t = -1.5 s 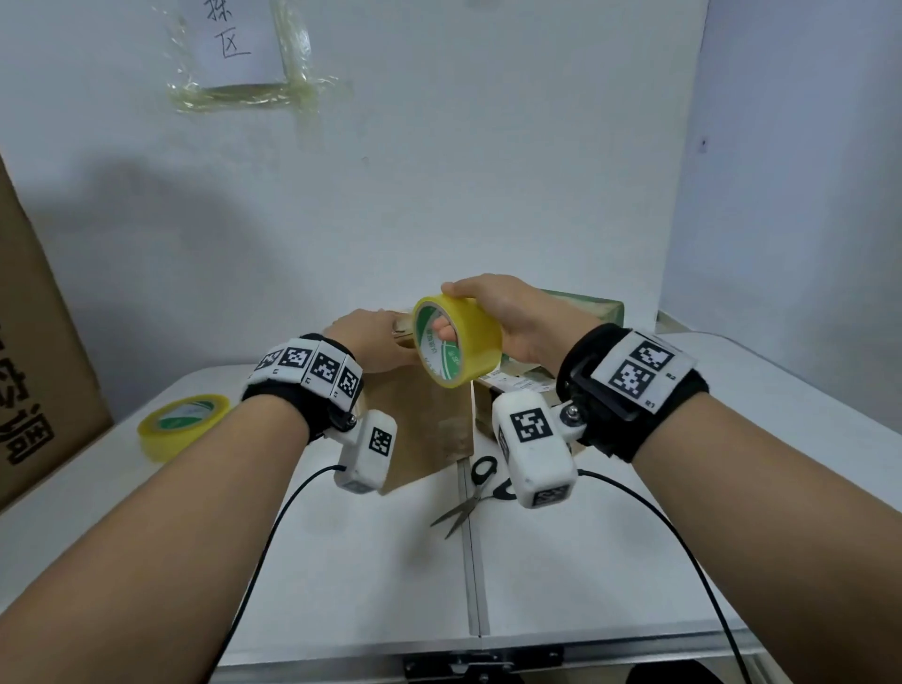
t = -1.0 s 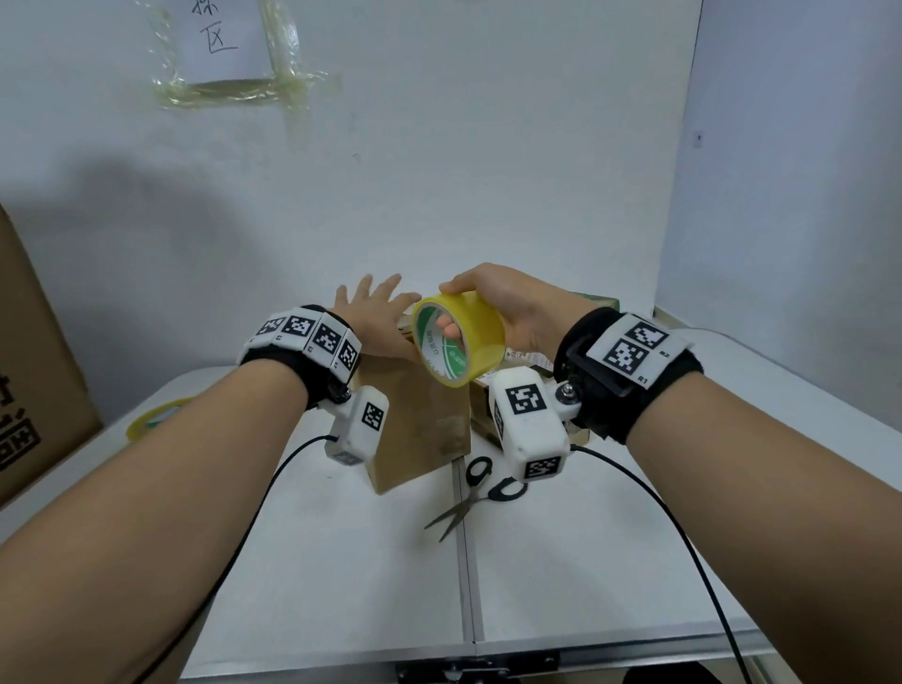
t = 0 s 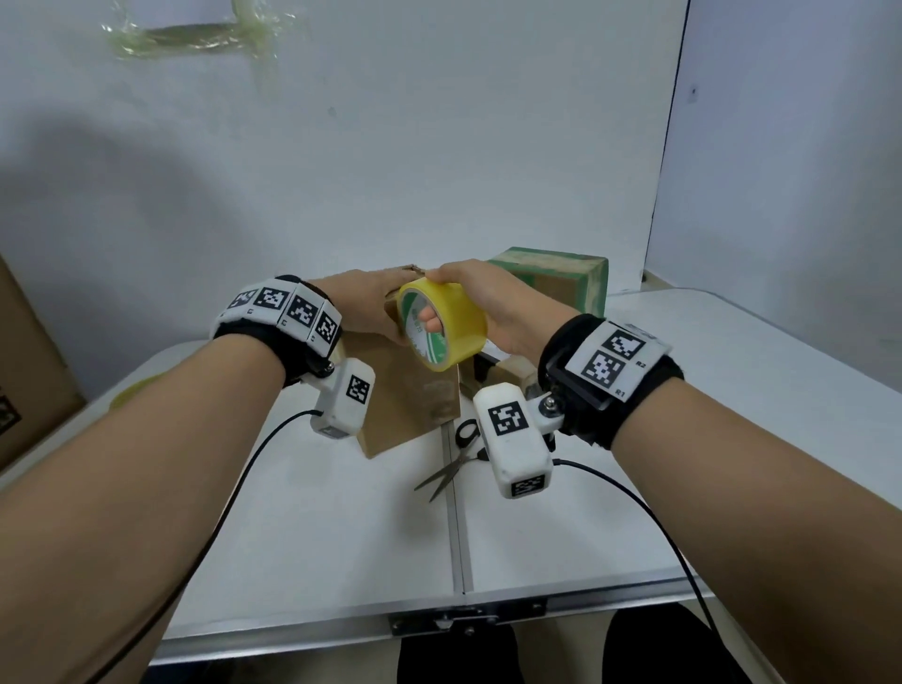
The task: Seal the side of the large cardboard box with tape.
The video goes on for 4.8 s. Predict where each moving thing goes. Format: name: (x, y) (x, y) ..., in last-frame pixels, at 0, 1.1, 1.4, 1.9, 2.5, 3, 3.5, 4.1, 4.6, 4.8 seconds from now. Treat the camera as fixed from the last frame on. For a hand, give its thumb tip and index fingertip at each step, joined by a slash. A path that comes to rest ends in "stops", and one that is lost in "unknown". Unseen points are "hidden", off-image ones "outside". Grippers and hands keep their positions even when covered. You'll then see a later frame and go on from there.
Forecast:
yellow tape roll: (441, 323) (428, 395) (429, 390) (429, 390) (429, 390) (429, 390) (429, 390) (402, 388) (395, 400) (393, 415)
black-handled scissors: (458, 461) (458, 461) (458, 461) (463, 458) (518, 382) (426, 240) (399, 284) stops
large brown cardboard box: (403, 374) (394, 361) (397, 354) (393, 353) (393, 355) (403, 356) (401, 359) (408, 345) stops
left hand: (411, 345)/(426, 282) (413, 279)/(410, 280) (420, 305)/(417, 286) (415, 312)/(411, 279) (413, 310)/(411, 279) (415, 317)/(420, 283) (409, 321)/(414, 273) (408, 342)/(390, 325) (411, 352)/(385, 340) (414, 365)/(390, 343)
right hand: (433, 272)/(418, 289) (419, 345)/(410, 374) (454, 335)/(437, 362) (498, 447)/(476, 434) (527, 394)/(529, 398) (436, 269)/(430, 241) (418, 305)/(409, 272) (420, 304)/(417, 277) stops

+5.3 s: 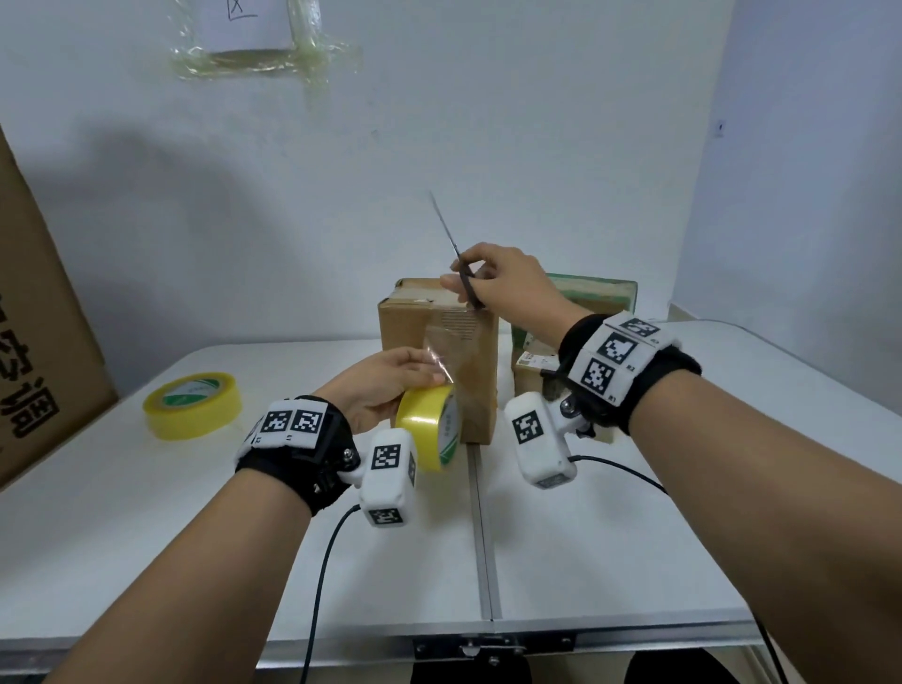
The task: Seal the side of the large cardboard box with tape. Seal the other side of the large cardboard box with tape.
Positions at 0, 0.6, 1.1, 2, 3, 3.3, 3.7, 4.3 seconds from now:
yellow tape roll: (428, 426) (425, 427) (419, 426) (348, 455) (334, 471) stops
black-handled scissors: (459, 261) (507, 354) (487, 354) (510, 464) (498, 449) stops
left hand: (446, 383)/(443, 367) (437, 372)/(443, 379) (436, 371)/(441, 383) (357, 424)/(363, 423) (384, 335)/(423, 293) (382, 338)/(423, 298) (386, 338)/(422, 298) (406, 337)/(424, 297)
right hand: (441, 276)/(455, 271) (495, 366)/(510, 378) (475, 371)/(494, 378) (535, 474)/(535, 445) (433, 313)/(449, 310) (438, 349)/(451, 304) (452, 349)/(447, 300) (470, 367)/(448, 302)

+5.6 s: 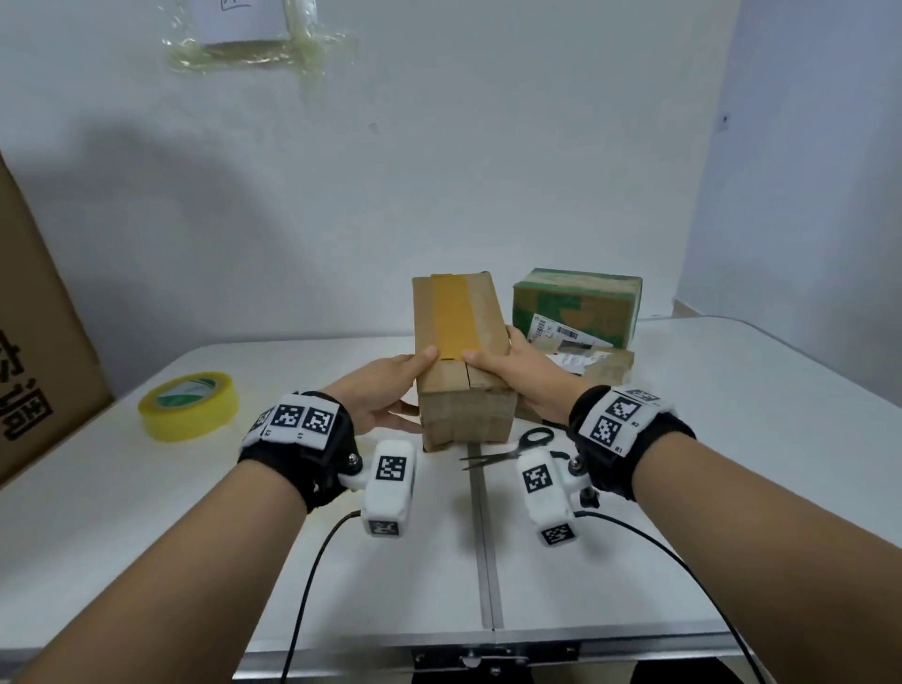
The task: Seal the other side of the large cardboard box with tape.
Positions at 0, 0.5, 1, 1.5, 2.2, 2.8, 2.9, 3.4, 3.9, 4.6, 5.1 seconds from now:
yellow tape roll: (328, 479) (328, 479) (350, 410) (414, 319) (502, 278) (498, 278) (487, 285) (455, 321) (467, 310) (419, 299) (461, 305)
large brown cardboard box: (462, 361) (462, 369) (467, 375) (467, 375) (467, 375) (464, 381) (452, 386) (430, 414) stops
left hand: (439, 348)/(440, 367) (389, 362)/(367, 371) (360, 400)/(370, 339) (414, 350)/(432, 245) (456, 262)/(441, 211) (455, 317)/(433, 300) (440, 326)/(418, 307) (406, 349)/(373, 336) (460, 292)/(449, 282) (365, 252)/(356, 262) (323, 290)/(320, 297)
right hand: (453, 354)/(480, 328) (475, 334)/(496, 330) (499, 297)/(501, 290) (425, 269)/(408, 277) (494, 254)/(476, 248) (482, 264)/(468, 266) (475, 267)/(460, 270) (445, 280)/(428, 282) (454, 274)/(432, 281) (419, 243)/(424, 254) (433, 259)/(432, 285)

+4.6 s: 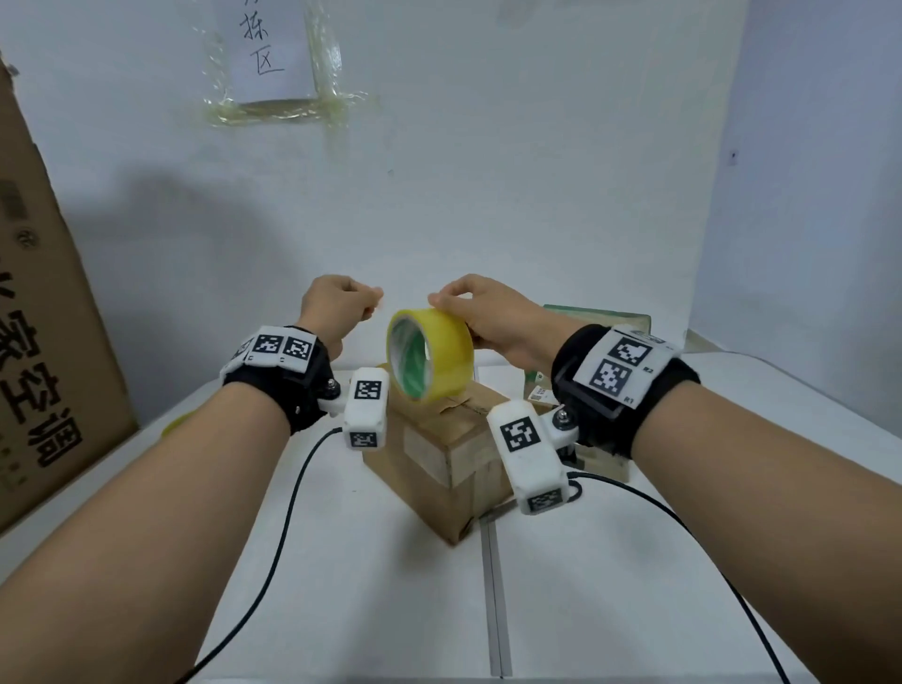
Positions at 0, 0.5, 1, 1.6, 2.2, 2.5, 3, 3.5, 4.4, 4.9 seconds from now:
yellow tape roll: (430, 354) (475, 364) (469, 379) (470, 380) (470, 382) (470, 381) (472, 373) (460, 367) (509, 469) (504, 473)
large brown cardboard box: (441, 451) (441, 451) (441, 451) (441, 451) (441, 451) (441, 451) (433, 454) (447, 436) stops
left hand: (380, 293)/(373, 302) (341, 327)/(338, 334) (369, 372)/(365, 377) (350, 406)/(352, 407) (391, 354)/(378, 398) (373, 345)/(368, 393) (470, 451)/(423, 416) (466, 436)/(424, 398) (459, 435)/(411, 396) (438, 355)/(418, 350)
right hand: (432, 287)/(436, 296) (444, 303)/(443, 326) (436, 323)/(445, 344) (439, 326)/(446, 336) (446, 331)/(453, 345) (446, 329)/(450, 346) (447, 314)/(452, 339) (457, 324)/(447, 350) (495, 419)/(488, 449) (487, 422)/(485, 447)

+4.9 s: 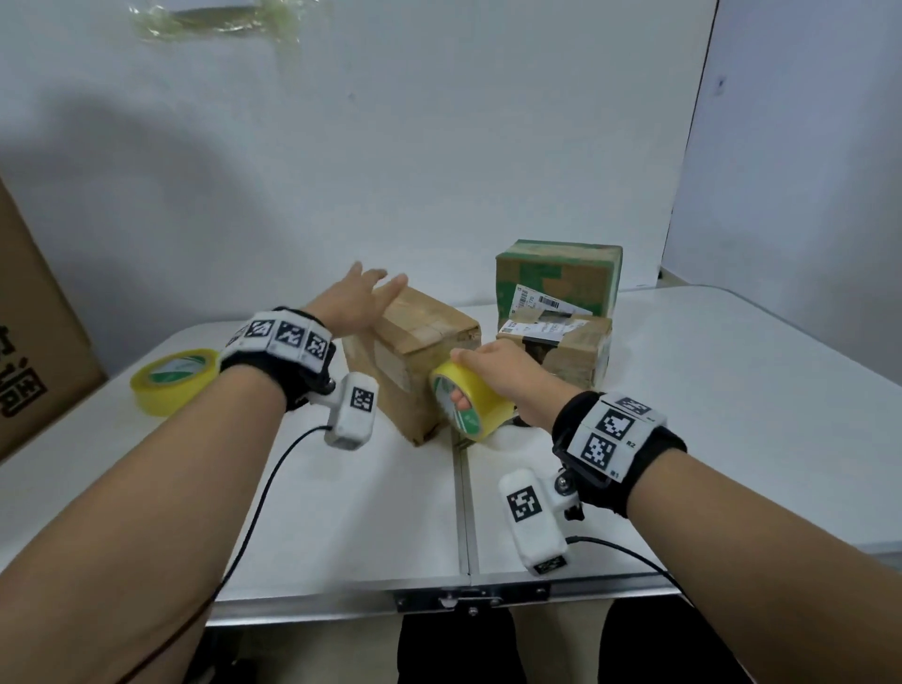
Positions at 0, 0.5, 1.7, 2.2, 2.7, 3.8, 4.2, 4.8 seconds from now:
yellow tape roll: (472, 399) (473, 398) (410, 247) (367, 220) (377, 220) (389, 233) (430, 277) (432, 315)
large brown cardboard box: (414, 361) (406, 359) (395, 331) (381, 326) (386, 323) (394, 324) stops
left hand: (406, 289)/(386, 286) (437, 357)/(441, 314) (364, 256)/(363, 280) (346, 241)/(323, 233) (393, 282)/(370, 249) (395, 293)/(357, 280) (395, 290)/(355, 272) (403, 297)/(387, 244)
right hand: (454, 351)/(454, 376) (452, 350)/(459, 372) (393, 194)/(402, 204) (382, 201)/(383, 207) (381, 179)/(386, 200) (366, 178)/(390, 203) (405, 219)/(426, 245) (426, 266)/(435, 291)

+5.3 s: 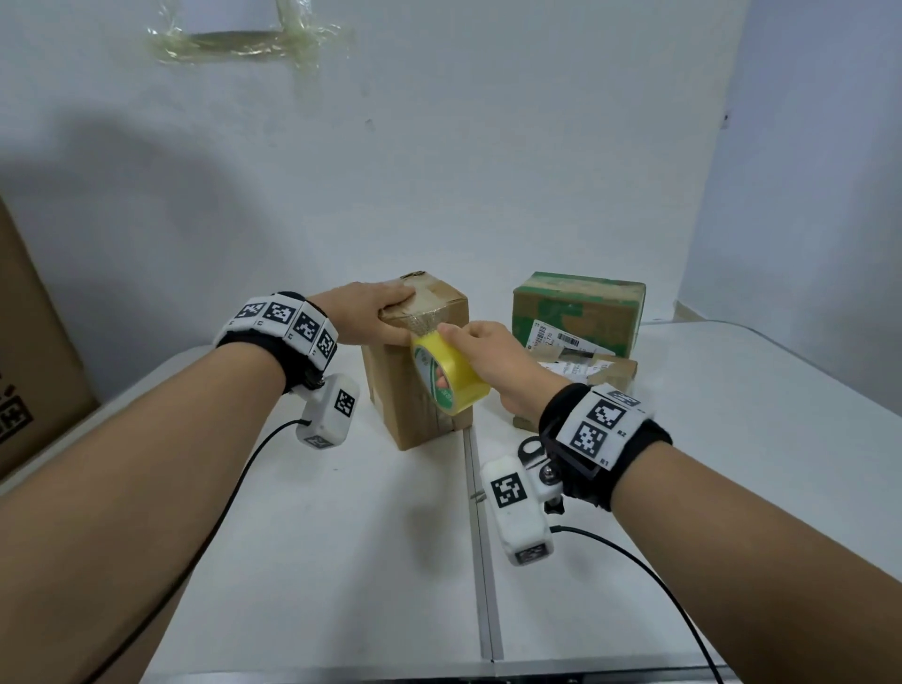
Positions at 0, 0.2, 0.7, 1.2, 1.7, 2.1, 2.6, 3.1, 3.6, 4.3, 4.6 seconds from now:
yellow tape roll: (450, 369) (448, 371) (451, 374) (426, 295) (401, 291) (412, 294) (431, 296) (459, 355) (473, 414) (470, 432) (471, 438)
large brown cardboard box: (417, 361) (416, 360) (416, 361) (436, 387) (419, 394) (430, 387) (433, 386) (438, 387) (436, 376) stops
left hand: (417, 336)/(410, 292) (415, 335)/(418, 296) (419, 329)/(418, 298) (392, 303)/(398, 312) (401, 334)/(387, 349) (427, 391)/(411, 346) (431, 385)/(400, 356) (432, 382)/(397, 357) (436, 380)/(405, 349) (430, 364)/(417, 318) (439, 325)/(427, 323)
right hand: (445, 322)/(453, 344) (440, 325)/(442, 347) (446, 326)/(442, 370) (452, 287)/(439, 302) (410, 281)/(420, 298) (420, 286)/(427, 302) (425, 256)/(431, 271) (457, 301)/(462, 326) (460, 362)/(466, 377) (454, 384)/(458, 400) (453, 391)/(461, 403)

